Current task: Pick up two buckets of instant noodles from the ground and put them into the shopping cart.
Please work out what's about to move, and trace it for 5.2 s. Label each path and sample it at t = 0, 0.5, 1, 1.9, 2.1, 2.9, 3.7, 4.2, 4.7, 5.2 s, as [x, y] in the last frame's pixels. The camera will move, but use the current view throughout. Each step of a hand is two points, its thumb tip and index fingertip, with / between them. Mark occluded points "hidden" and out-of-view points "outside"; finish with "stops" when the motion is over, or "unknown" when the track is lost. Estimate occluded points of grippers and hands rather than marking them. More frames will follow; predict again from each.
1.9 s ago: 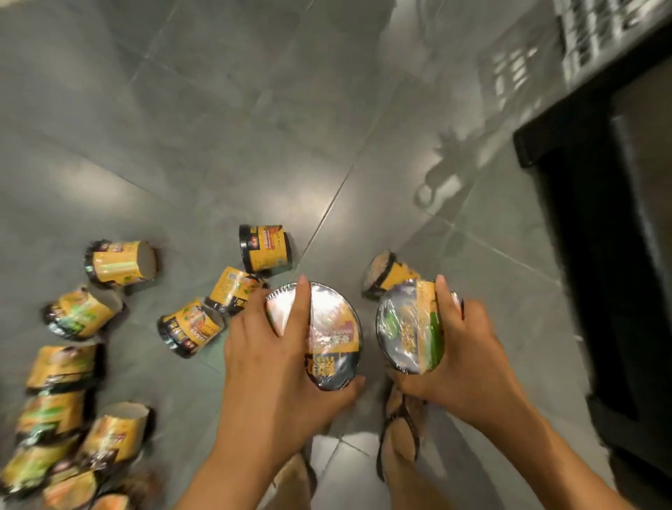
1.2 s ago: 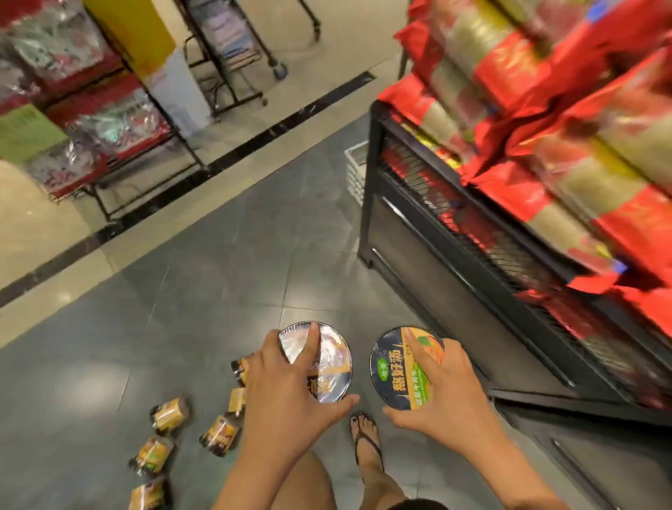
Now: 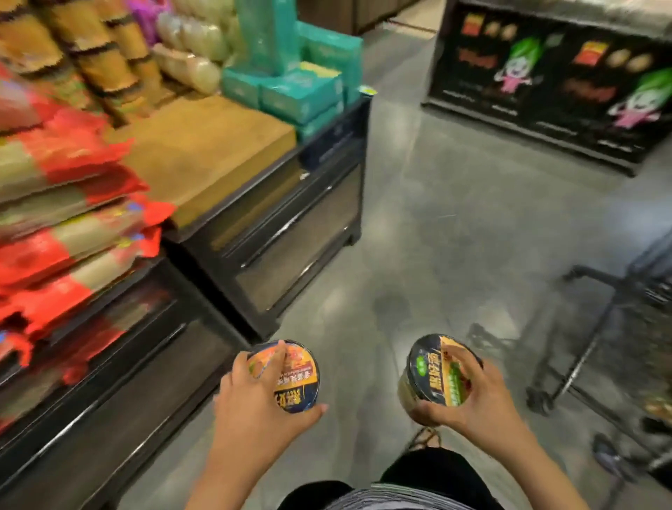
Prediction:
yellow and black noodle bucket: [286, 375] [551, 298] outside outside outside stops
yellow and black noodle bucket: [441, 374] outside outside outside outside outside stops
left hand: [328, 410]/[284, 341] [609, 332]/[556, 263] outside outside outside outside outside outside outside outside
right hand: [417, 413]/[437, 345] [661, 392]/outside outside outside outside outside [620, 496]/outside outside outside outside

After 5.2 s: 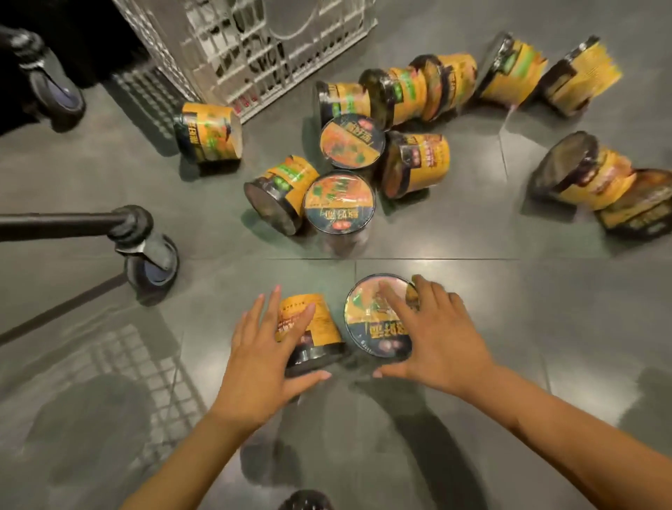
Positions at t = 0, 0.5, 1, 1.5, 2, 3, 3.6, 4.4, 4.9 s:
yellow and black noodle bucket: [310, 331] [305, 324] [307, 303] [319, 290] outside hidden hidden hidden hidden
yellow and black noodle bucket: [382, 314] [410, 319] [414, 319] [428, 298] hidden hidden hidden hidden hidden
left hand: [329, 366]/[313, 302] [307, 299]/[302, 254] [351, 344]/[309, 253] [361, 322]/[332, 237] unknown
right hand: [372, 370]/[390, 288] [391, 366]/[409, 294] [391, 364]/[411, 283] [406, 346]/[420, 265] unknown

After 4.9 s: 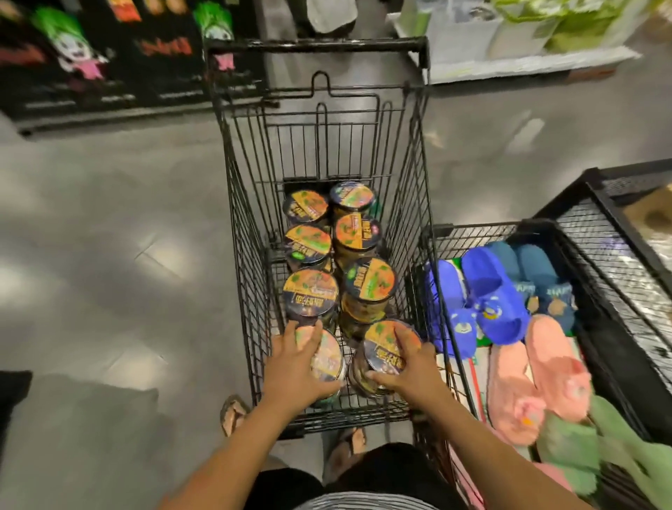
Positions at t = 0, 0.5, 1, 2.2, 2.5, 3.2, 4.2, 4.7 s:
left hand: [345, 382]/[319, 318] [355, 366]/[325, 318] [317, 367]/[309, 339] outside outside outside outside outside
right hand: [364, 377]/[395, 325] [363, 380]/[396, 326] [346, 394]/[406, 370] outside outside outside outside outside

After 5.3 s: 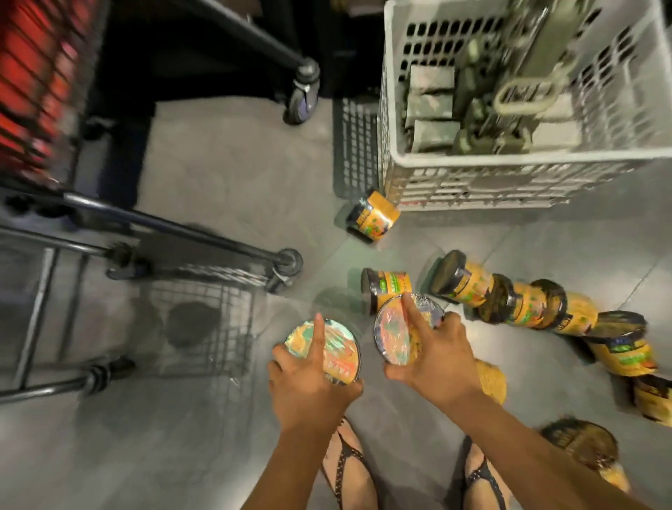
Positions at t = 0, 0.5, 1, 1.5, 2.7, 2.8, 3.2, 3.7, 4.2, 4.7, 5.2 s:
yellow and black noodle bucket: [323, 352] outside hidden hidden hidden hidden hidden hidden hidden hidden hidden
yellow and black noodle bucket: [408, 330] hidden hidden hidden hidden hidden outside hidden hidden hidden hidden

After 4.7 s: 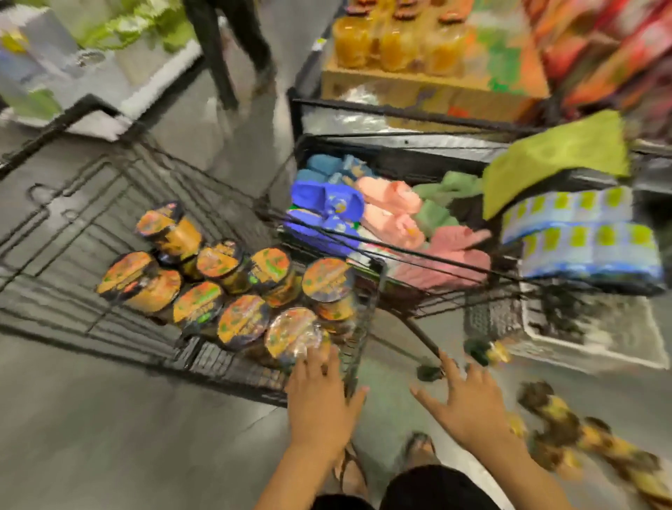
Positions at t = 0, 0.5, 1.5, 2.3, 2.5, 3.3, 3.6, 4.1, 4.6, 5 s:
left hand: [367, 379]/[332, 338] outside/[528, 467] outside outside outside outside outside outside outside outside
right hand: [412, 383]/[444, 346] outside outside outside outside outside outside outside outside outside

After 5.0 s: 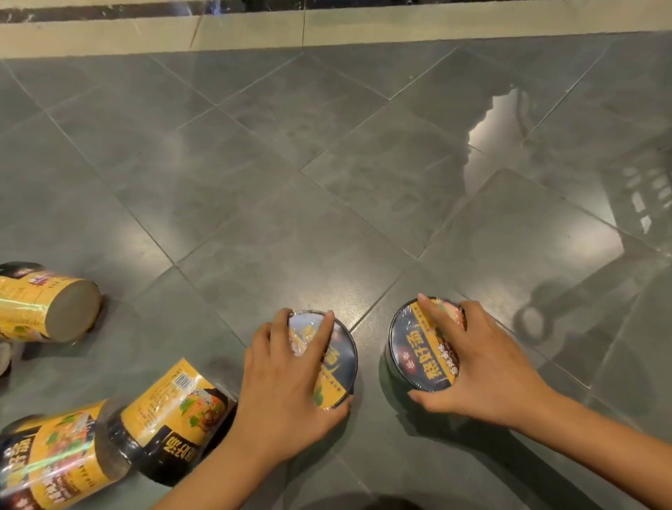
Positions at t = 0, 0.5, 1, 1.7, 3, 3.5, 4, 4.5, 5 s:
yellow and black noodle bucket: [317, 358] [288, 341] [193, 351] hidden hidden hidden hidden hidden hidden
yellow and black noodle bucket: [429, 345] [405, 312] [409, 357] hidden hidden hidden hidden hidden hidden
left hand: [352, 399]/[324, 320] [324, 360]/[290, 293] [269, 370]/[175, 266] unknown
right hand: [411, 403]/[413, 296] [378, 361]/[386, 264] [352, 474]/[382, 272] unknown

